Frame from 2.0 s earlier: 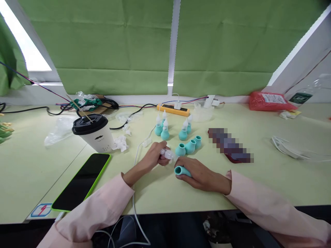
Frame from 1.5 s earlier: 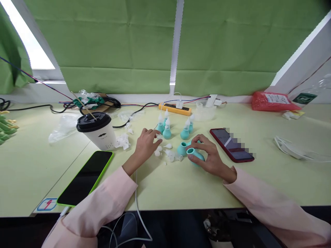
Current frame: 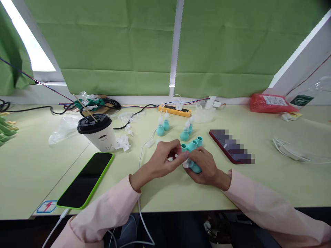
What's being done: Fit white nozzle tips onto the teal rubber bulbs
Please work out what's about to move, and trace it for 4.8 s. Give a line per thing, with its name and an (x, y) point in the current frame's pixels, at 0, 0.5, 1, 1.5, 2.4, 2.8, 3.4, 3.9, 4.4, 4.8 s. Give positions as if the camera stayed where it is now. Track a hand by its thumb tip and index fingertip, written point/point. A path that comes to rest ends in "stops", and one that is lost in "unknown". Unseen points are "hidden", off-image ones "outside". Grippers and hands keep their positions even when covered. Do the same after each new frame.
teal rubber bulb: (195, 167) (198, 177) (195, 167) (199, 162) stops
translucent nozzle connector: (188, 163) (188, 172) (184, 158) (188, 153) stops
left hand: (190, 156)/(181, 160) (171, 142)/(165, 143) (183, 161)/(186, 150) (183, 159)/(189, 154) (183, 158)/(185, 158) (183, 155)/(184, 152) (182, 155)/(184, 152) (185, 156)/(184, 157) (184, 156)/(188, 154) (181, 158)/(184, 155)
right hand: (185, 165)/(183, 155) (188, 176)/(183, 163) (187, 167)/(184, 156) (191, 161)/(187, 153) (190, 160)/(186, 153) (191, 159)/(188, 151) stops

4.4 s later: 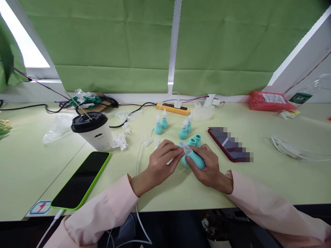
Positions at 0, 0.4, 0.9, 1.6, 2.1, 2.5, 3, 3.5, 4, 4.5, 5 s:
teal rubber bulb: (197, 160) (196, 160) (202, 156) (198, 157) (195, 162) (209, 146) (207, 133) (205, 138) stops
teal rubber bulb: (164, 123) (164, 123) (164, 123) (164, 123) (164, 123) (164, 123) (164, 123) (164, 123) (164, 123) (166, 126) (190, 154)
teal rubber bulb: (159, 129) (159, 129) (159, 129) (159, 129) (159, 129) (159, 129) (159, 129) (161, 128) (164, 132) (169, 138) (179, 151)
translucent nozzle connector: (187, 149) (186, 149) (197, 144) (186, 148) (182, 157) hidden hidden hidden hidden hidden hidden
left hand: (181, 155)/(185, 153) (178, 157)/(182, 154) (166, 137)/(166, 138) (164, 133)/(166, 129) (187, 149)/(177, 160) (173, 136)/(168, 143) (170, 139)/(171, 133) (167, 126)/(166, 116) (171, 119)/(164, 109) (169, 116)/(168, 113) (196, 132)/(190, 128)
right hand: (187, 157)/(186, 148) (187, 157)/(186, 148) (196, 151)/(194, 144) (186, 156)/(187, 147) (184, 164)/(184, 157) (200, 146)/(200, 142) (205, 131)/(206, 129) (204, 133)/(208, 124) (199, 133)/(202, 131) (195, 138)/(197, 136) (194, 163)/(201, 137)

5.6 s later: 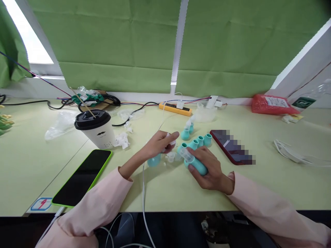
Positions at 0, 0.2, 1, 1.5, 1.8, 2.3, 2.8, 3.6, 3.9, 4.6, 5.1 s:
teal rubber bulb: (199, 166) (203, 159) (199, 161) (201, 159) (200, 160) (207, 154) (203, 157) (204, 161) (211, 149) (204, 155) (206, 153)
teal rubber bulb: (154, 160) (138, 148) hidden hidden (175, 173) (162, 165) (163, 167) (165, 172) (146, 148) (145, 131) (200, 173)
translucent nozzle connector: (187, 156) (193, 149) (192, 149) (194, 148) (195, 149) (201, 139) (187, 150) (179, 151) hidden hidden hidden
left hand: (178, 135)/(170, 148) (171, 142)/(166, 141) (189, 154)/(189, 153) (188, 153)/(189, 153) (191, 152)/(189, 152) (180, 143)/(179, 146) (177, 139)/(175, 143) (185, 142)/(173, 159) (176, 131)/(169, 133) (172, 116)/(166, 122) (184, 129)/(206, 155)
right hand: (191, 166)/(190, 150) (194, 159)/(193, 145) (197, 156)/(190, 161) (195, 155)/(189, 152) (195, 156)/(188, 153) (207, 144)/(196, 149) (189, 157)/(192, 151) (195, 165)/(191, 160) (207, 151)/(203, 147) (207, 153)/(204, 147) (186, 182)/(184, 164)

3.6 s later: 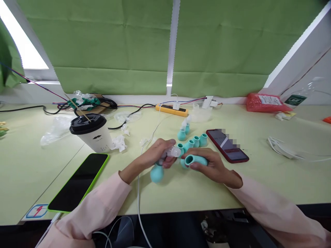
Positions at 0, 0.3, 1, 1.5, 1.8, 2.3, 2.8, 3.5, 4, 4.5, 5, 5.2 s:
teal rubber bulb: (196, 161) (203, 149) (198, 155) (198, 153) stops
teal rubber bulb: (157, 173) (139, 150) (139, 134) (187, 173) (186, 172) (187, 176) (190, 165) (190, 162) (189, 162) (193, 161) (196, 160) (199, 160)
translucent nozzle connector: hidden hidden hidden (182, 165) (175, 167) (174, 167) (177, 158) (179, 153) (179, 152) (180, 154) (184, 149) (187, 148)
left hand: (178, 143)/(167, 160) (170, 132)/(164, 134) (167, 117)/(161, 123) (175, 131)/(197, 155) (179, 128)/(199, 142) (173, 142)/(167, 140) (175, 162)/(178, 156) (171, 157)/(178, 157) (172, 155)/(175, 155) (174, 157)/(176, 159) (170, 155)/(173, 156) (164, 146)/(166, 148)
right hand: (189, 165)/(185, 160) (200, 151)/(196, 147) (202, 153)/(199, 147) (180, 182)/(178, 165) (181, 178)/(176, 165) (181, 178)/(179, 173) (182, 165)/(181, 162) (182, 161)/(183, 161) (183, 162)/(184, 162) (183, 161)/(185, 164) (188, 155)/(191, 166) (190, 156)/(191, 163)

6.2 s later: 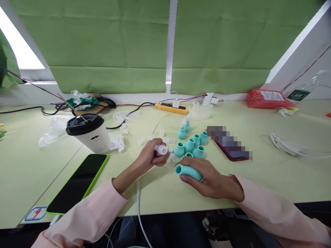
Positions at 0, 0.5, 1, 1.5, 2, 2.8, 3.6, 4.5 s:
teal rubber bulb: (189, 172) (217, 147) (209, 150) stops
teal rubber bulb: (182, 134) (182, 134) (182, 134) (182, 134) (176, 129) (164, 160) (161, 152) (184, 160)
translucent nozzle connector: (184, 126) (184, 126) (184, 126) (182, 124) (181, 122) (171, 150) (162, 139) (177, 147)
left hand: (165, 141)/(159, 155) (157, 147)/(155, 144) (154, 145)/(153, 143) (157, 144)/(154, 141) (163, 140)/(161, 128) (177, 155)/(178, 151) (165, 140)/(169, 132) (170, 153)/(175, 148)
right hand: (183, 177)/(178, 170) (215, 152)/(210, 146) (211, 146)/(207, 141) (185, 132)/(181, 122) (182, 132)/(182, 111) (180, 144)/(174, 138) (178, 137)/(177, 134) (177, 157)/(181, 161)

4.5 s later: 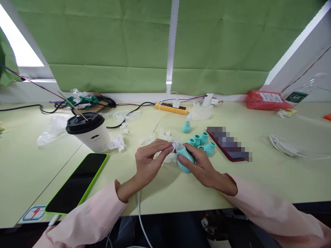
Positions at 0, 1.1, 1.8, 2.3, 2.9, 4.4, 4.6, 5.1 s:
teal rubber bulb: (185, 160) (188, 161) (186, 159) (186, 160) (185, 161) (177, 181) (197, 170) (220, 136)
translucent nozzle connector: (178, 147) (178, 147) (179, 145) (178, 146) (176, 153) (156, 151) (165, 151) hidden
left hand: (172, 152)/(177, 148) (171, 146)/(171, 150) (173, 149)/(176, 147) (171, 147)/(173, 150) (154, 140)/(155, 140) (167, 143)/(156, 157) (175, 155)/(167, 156) (165, 152)/(166, 143)
right hand: (178, 157)/(182, 160) (181, 151)/(179, 160) (179, 154)/(182, 160) (180, 156)/(179, 157) (175, 163)/(182, 165) (172, 189)/(169, 184) (192, 177)/(187, 171) (219, 135)/(217, 132)

